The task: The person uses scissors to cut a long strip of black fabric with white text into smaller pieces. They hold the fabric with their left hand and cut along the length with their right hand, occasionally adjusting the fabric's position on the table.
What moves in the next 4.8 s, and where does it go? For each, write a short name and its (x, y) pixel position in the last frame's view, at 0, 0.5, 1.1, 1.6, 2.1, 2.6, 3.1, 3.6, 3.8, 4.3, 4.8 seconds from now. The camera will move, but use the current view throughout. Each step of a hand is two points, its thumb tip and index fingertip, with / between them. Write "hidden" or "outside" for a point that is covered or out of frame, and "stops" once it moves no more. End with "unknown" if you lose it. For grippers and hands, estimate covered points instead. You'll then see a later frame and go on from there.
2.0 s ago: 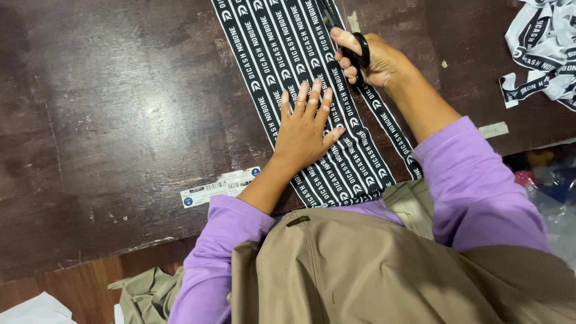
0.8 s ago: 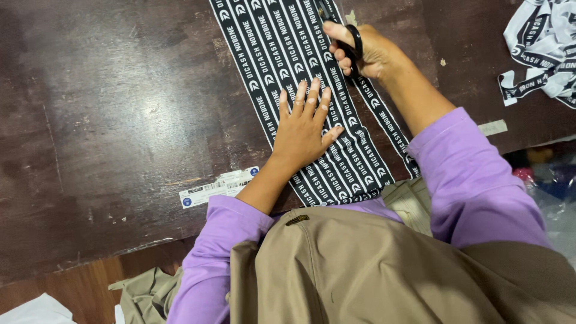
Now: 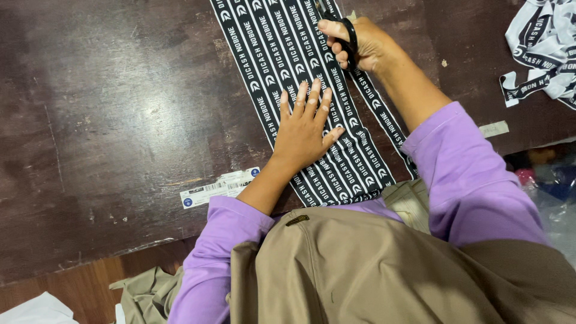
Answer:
black scissors: (334, 27) (334, 23) (332, 21) (330, 17) (332, 14) (330, 12) (330, 9) (329, 7) (326, 6) (325, 0) (347, 36)
black fabric with white text: (301, 99) (301, 99) (301, 99) (301, 97) (301, 97) (300, 97) (300, 96) (301, 96) (300, 96) (300, 94) (297, 81)
right hand: (316, 23)/(329, 38) (316, 18)/(329, 35) (315, 18)/(328, 33) (313, 13)/(326, 30) (313, 4)/(326, 25) (311, 3)/(324, 23) outside/(322, 20) outside/(322, 18) outside/(321, 16) outside/(318, 14) (350, 43)/(350, 65)

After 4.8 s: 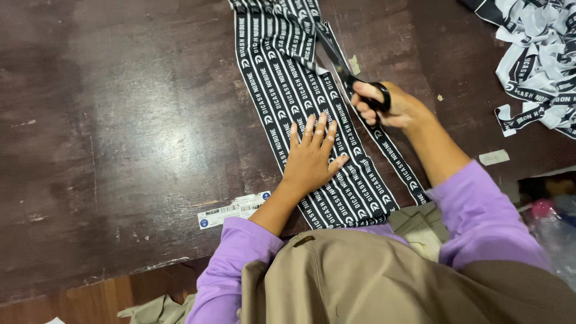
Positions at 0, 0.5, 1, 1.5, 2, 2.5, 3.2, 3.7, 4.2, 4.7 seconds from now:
black scissors: (348, 78) (401, 58) (411, 44) (423, 53) (423, 53) (423, 53) (423, 53) (423, 53) (418, 59) (428, 95)
black fabric with white text: (306, 115) (312, 113) (317, 106) (310, 104) (309, 109) (324, 110) (332, 119) (332, 118) (328, 120) (322, 121)
left hand: (347, 157)/(335, 122) (354, 165)/(342, 130) (343, 131)/(343, 110) (303, 94)/(289, 67) (315, 128)/(296, 98) (338, 153)/(320, 122) (360, 171)/(346, 137) (360, 169)/(353, 134) (352, 150)/(338, 118) (359, 179)/(351, 141)
right hand: (352, 83)/(354, 101) (386, 84)/(401, 88) (400, 75)/(422, 60) (342, 132)/(350, 99) (390, 193)/(398, 169) (342, 187)/(351, 151) (409, 247)/(409, 247) (387, 159)/(386, 155) (410, 87)/(428, 71) (415, 114)/(427, 114)

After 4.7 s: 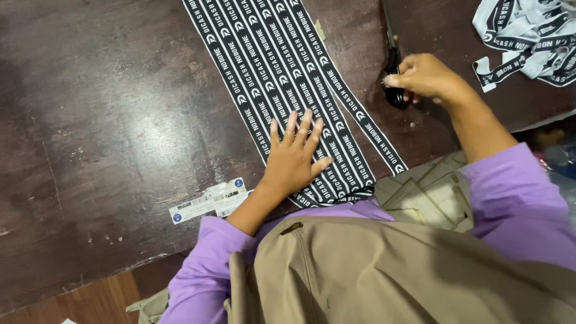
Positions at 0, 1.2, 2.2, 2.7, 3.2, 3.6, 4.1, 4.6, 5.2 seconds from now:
black scissors: (393, 59) (350, 142) (342, 134) (340, 131) (339, 129) (336, 127) (335, 125) (333, 123) (332, 120)
left hand: (331, 157)/(319, 117) (318, 135)/(290, 101) stops
right hand: (387, 80)/(399, 79) (362, 163)/(362, 173) (357, 149)/(358, 162) (355, 145)/(356, 159) (353, 143)/(354, 157) (351, 141)/(353, 155) (351, 138)/(352, 152) (350, 136)/(350, 150) (346, 133)/(347, 147)

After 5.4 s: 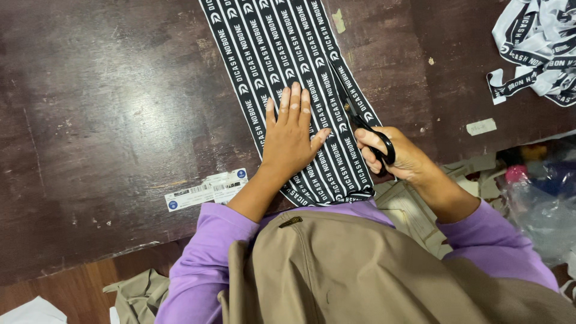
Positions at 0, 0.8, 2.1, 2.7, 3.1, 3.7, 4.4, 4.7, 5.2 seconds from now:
black scissors: (354, 116) (350, 108) (347, 101) (346, 98) (346, 95) (343, 92) stops
right hand: (359, 131)/(358, 145) (355, 123)/(354, 138) (355, 113)/(352, 131) (351, 111)/(350, 128) (351, 106)/(349, 125) (347, 105)/(347, 122) (349, 101)/(347, 120) stops

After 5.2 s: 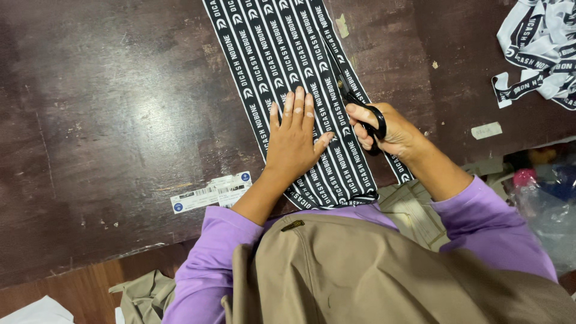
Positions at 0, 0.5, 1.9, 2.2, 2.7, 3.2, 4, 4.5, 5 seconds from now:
black scissors: (346, 92) (346, 89) (342, 81) (342, 81) (341, 78) (340, 75) (340, 75) (341, 75) (338, 71)
right hand: (349, 104)/(350, 121) (349, 103)/(349, 120) (347, 91)/(347, 112) (344, 93)/(347, 111) (343, 90)/(346, 109) (342, 86)/(344, 105) (342, 84)/(344, 104) (344, 83)/(344, 104) (341, 78)/(342, 101)

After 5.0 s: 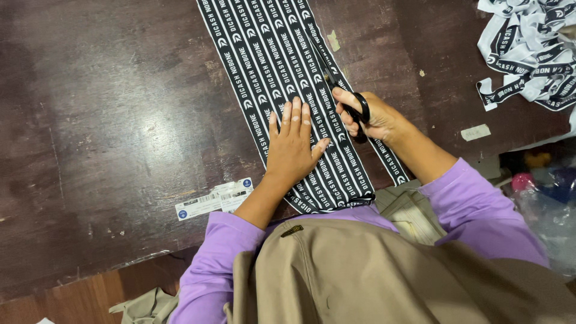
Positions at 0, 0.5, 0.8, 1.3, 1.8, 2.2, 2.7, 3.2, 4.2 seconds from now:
black scissors: (331, 83) (330, 81) (330, 80) (328, 79) (328, 76) (326, 73) (326, 71) (326, 69) (328, 67)
right hand: (334, 89)/(336, 110) (332, 85)/(335, 107) (330, 89)/(335, 107) (330, 85)/(334, 104) (329, 82)/(333, 102) (326, 81)/(332, 100) (325, 77)/(331, 97) (323, 76)/(330, 95) (330, 69)/(332, 94)

